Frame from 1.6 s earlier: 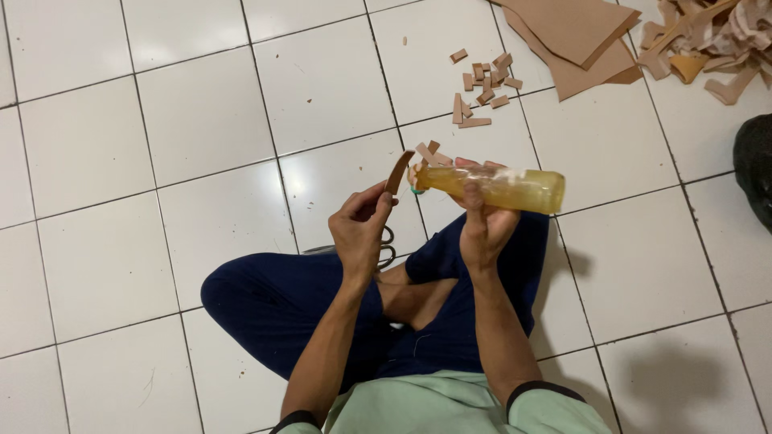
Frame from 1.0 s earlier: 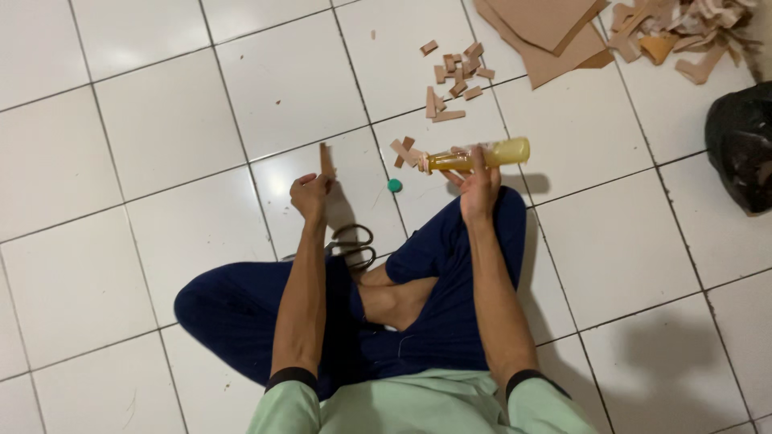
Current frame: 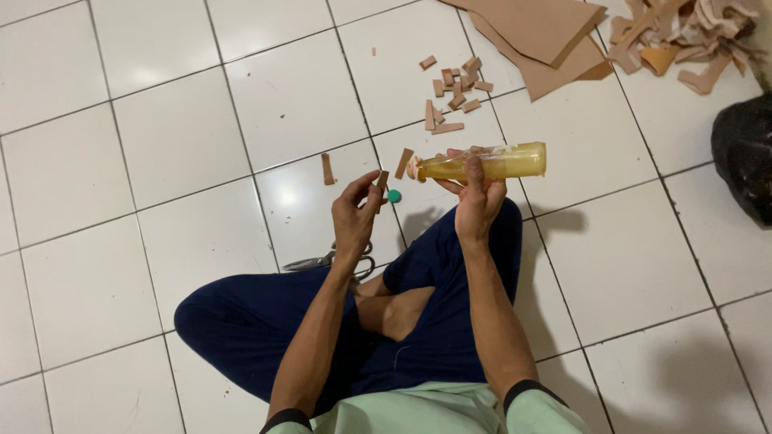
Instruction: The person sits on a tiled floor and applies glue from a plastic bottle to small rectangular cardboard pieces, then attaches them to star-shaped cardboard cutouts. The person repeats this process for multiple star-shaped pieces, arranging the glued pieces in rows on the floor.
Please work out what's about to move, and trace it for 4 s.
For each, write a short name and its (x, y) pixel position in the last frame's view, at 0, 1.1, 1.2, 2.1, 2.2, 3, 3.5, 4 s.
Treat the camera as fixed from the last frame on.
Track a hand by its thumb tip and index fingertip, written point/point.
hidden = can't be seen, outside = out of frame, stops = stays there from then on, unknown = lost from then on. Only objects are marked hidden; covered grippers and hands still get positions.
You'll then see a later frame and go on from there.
plastic glue bottle: (478, 164) (444, 189) (455, 188) (462, 227) (459, 231) (458, 234) (465, 240) (466, 231)
cardboard strip: (382, 182) (368, 210) (365, 215) (368, 200) (371, 198) (379, 205) (387, 214) (340, 199)
left hand: (377, 185)/(377, 173) (355, 215)/(362, 203) (354, 216)/(361, 204) (358, 224)/(352, 207) (362, 226)/(357, 211) (376, 241)/(371, 224) (382, 249)/(378, 232) (339, 221)/(335, 210)
right hand: (476, 159)/(471, 149) (423, 187)/(431, 170) (442, 186)/(445, 170) (445, 224)/(455, 198) (437, 227)/(451, 200) (430, 232)/(449, 207) (438, 238)/(455, 211) (446, 232)/(454, 217)

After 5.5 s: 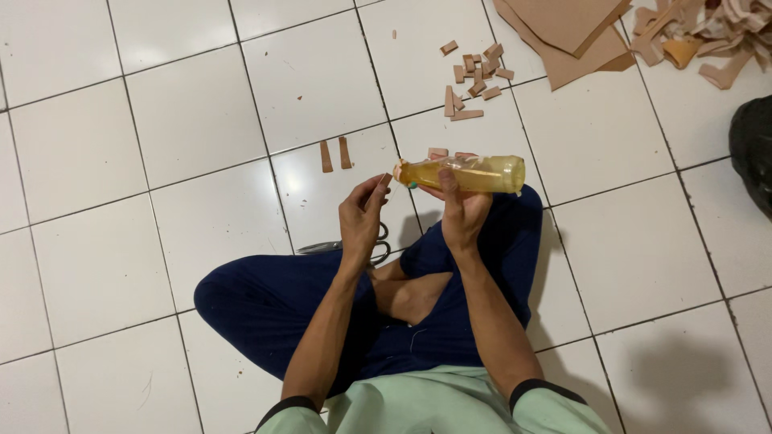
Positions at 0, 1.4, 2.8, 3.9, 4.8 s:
plastic glue bottle: (461, 174) (468, 179) (448, 194) (439, 195) (431, 187)
cardboard strip: (385, 183) (377, 186) (382, 178) (378, 184) (365, 180)
left hand: (381, 185)/(382, 177) (369, 197)/(364, 197) (379, 204)/(376, 190) (375, 210)/(372, 199) (358, 204)/(356, 195)
right hand: (446, 171)/(456, 154) (485, 173)/(462, 168) (429, 189)/(442, 171) (421, 191)/(428, 176) (415, 186)/(422, 175)

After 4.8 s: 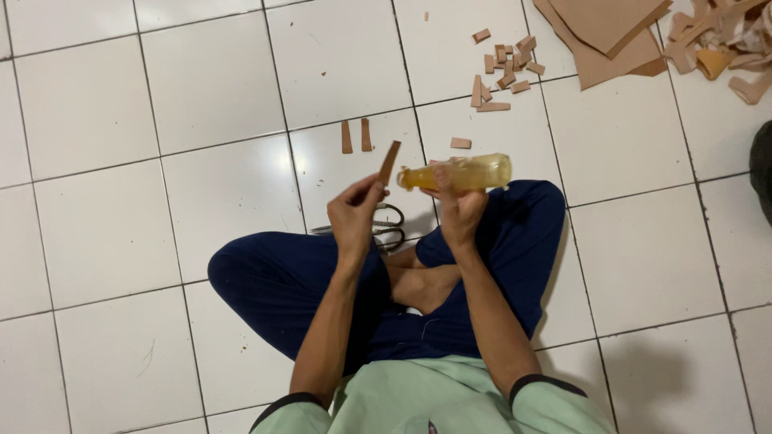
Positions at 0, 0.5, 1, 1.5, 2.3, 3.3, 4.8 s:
plastic glue bottle: (456, 175) (495, 174) (538, 196) (549, 175) (531, 176) (504, 190) (481, 176)
cardboard strip: (388, 163) (329, 134) stops
cardboard strip: (476, 92) (476, 92) (505, 82) (478, 125) (445, 195) (430, 167) (354, 141)
left hand: (379, 187)/(376, 177) (335, 139)/(320, 147) (495, 101)/(496, 81) (453, 130)/(451, 125) (433, 201)/(436, 177) (411, 187)/(403, 181) (354, 159)/(349, 151)
right hand: (441, 172)/(447, 162) (507, 167)/(489, 163) (571, 197)/(542, 174) (558, 172)/(546, 155) (508, 172)/(515, 154) (517, 190)/(500, 173) (470, 176)/(475, 166)

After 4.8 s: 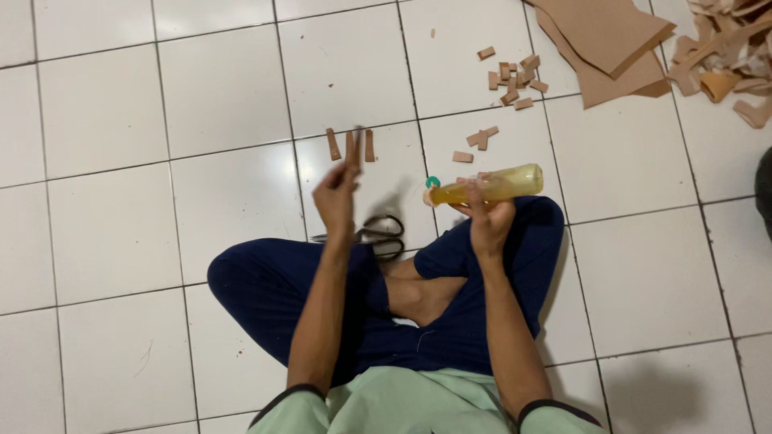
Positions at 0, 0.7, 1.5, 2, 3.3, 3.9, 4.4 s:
plastic glue bottle: (485, 187) (553, 186) (554, 179) (544, 174) (511, 191) (505, 208) (496, 211)
cardboard strip: (356, 147) (323, 144) stops
cardboard strip: (482, 135) (482, 135) (477, 131) (451, 163) (417, 166) (430, 172) (436, 173)
left hand: (355, 165)/(351, 157) (435, 155)/(436, 143) (486, 130)/(476, 125) (457, 162)/(456, 150) (406, 184)/(401, 178) (420, 189)/(417, 177) (424, 203)/(422, 188)
right hand: (474, 186)/(479, 176) (565, 189)/(547, 174) (578, 182)/(555, 165) (551, 171)/(541, 157) (534, 188)/(506, 180) (487, 204)/(501, 186) (473, 206)/(491, 189)

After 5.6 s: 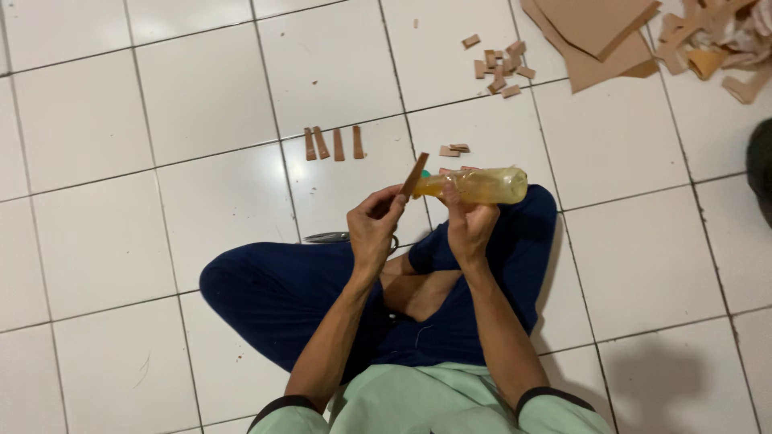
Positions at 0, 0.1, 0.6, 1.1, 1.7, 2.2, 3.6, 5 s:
plastic glue bottle: (469, 186) (468, 180) (490, 176) (532, 161) (506, 159) (499, 162) (520, 102) hidden
green bottle cap: (426, 175) (426, 175) (426, 175) (425, 178) (450, 160) (451, 178) (535, 85) hidden
cardboard strip: (414, 176) (387, 161) (293, 145) stops
metal scissors: (344, 236) (344, 236) (344, 236) (344, 236) (344, 236) (344, 236) (344, 236) (344, 216)
left hand: (402, 199)/(401, 191) (377, 185)/(375, 175) (289, 150)/(279, 159) (425, 181)/(430, 164) (445, 170)/(444, 153) (449, 194)/(453, 168) (462, 176)/(457, 163) outside
right hand: (450, 183)/(459, 170) (454, 179)/(458, 169) (519, 170)/(491, 161) (563, 159)/(534, 144) (518, 157)/(503, 149) (506, 156)/(486, 153) (491, 97)/(514, 89) (359, 214)/(347, 192)

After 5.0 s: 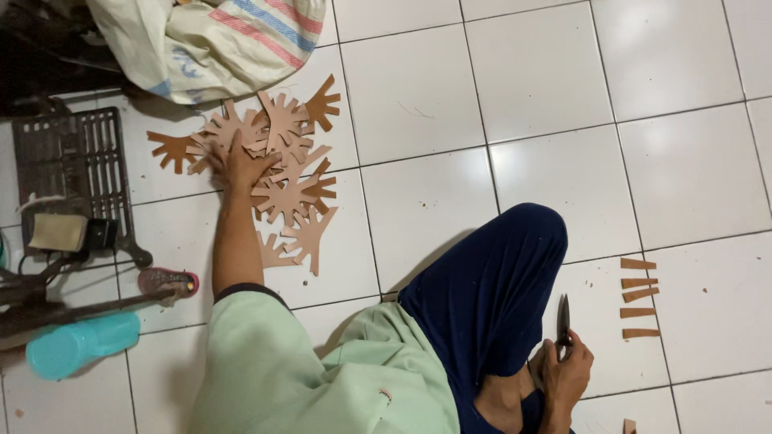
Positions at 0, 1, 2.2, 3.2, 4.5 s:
green bottle cap: hidden hidden outside outside (553, 388)
metal scissors: (562, 338) (564, 353) (597, 395) (592, 412) (592, 412)
pile of star-shaped cardboard cutouts: (275, 154) (568, 176) stops
star-shaped cardboard cutout: (175, 149) (183, 147) (537, 106) (664, 404) outside
left hand: (288, 152)/(238, 115) (231, 164)/(184, 146) (533, 121)/(530, 90) (629, 359)/(642, 369) (629, 401)/(660, 406)
right hand: (547, 338)/(572, 327) (553, 350)/(572, 350) (587, 392)/(602, 392) outside outside

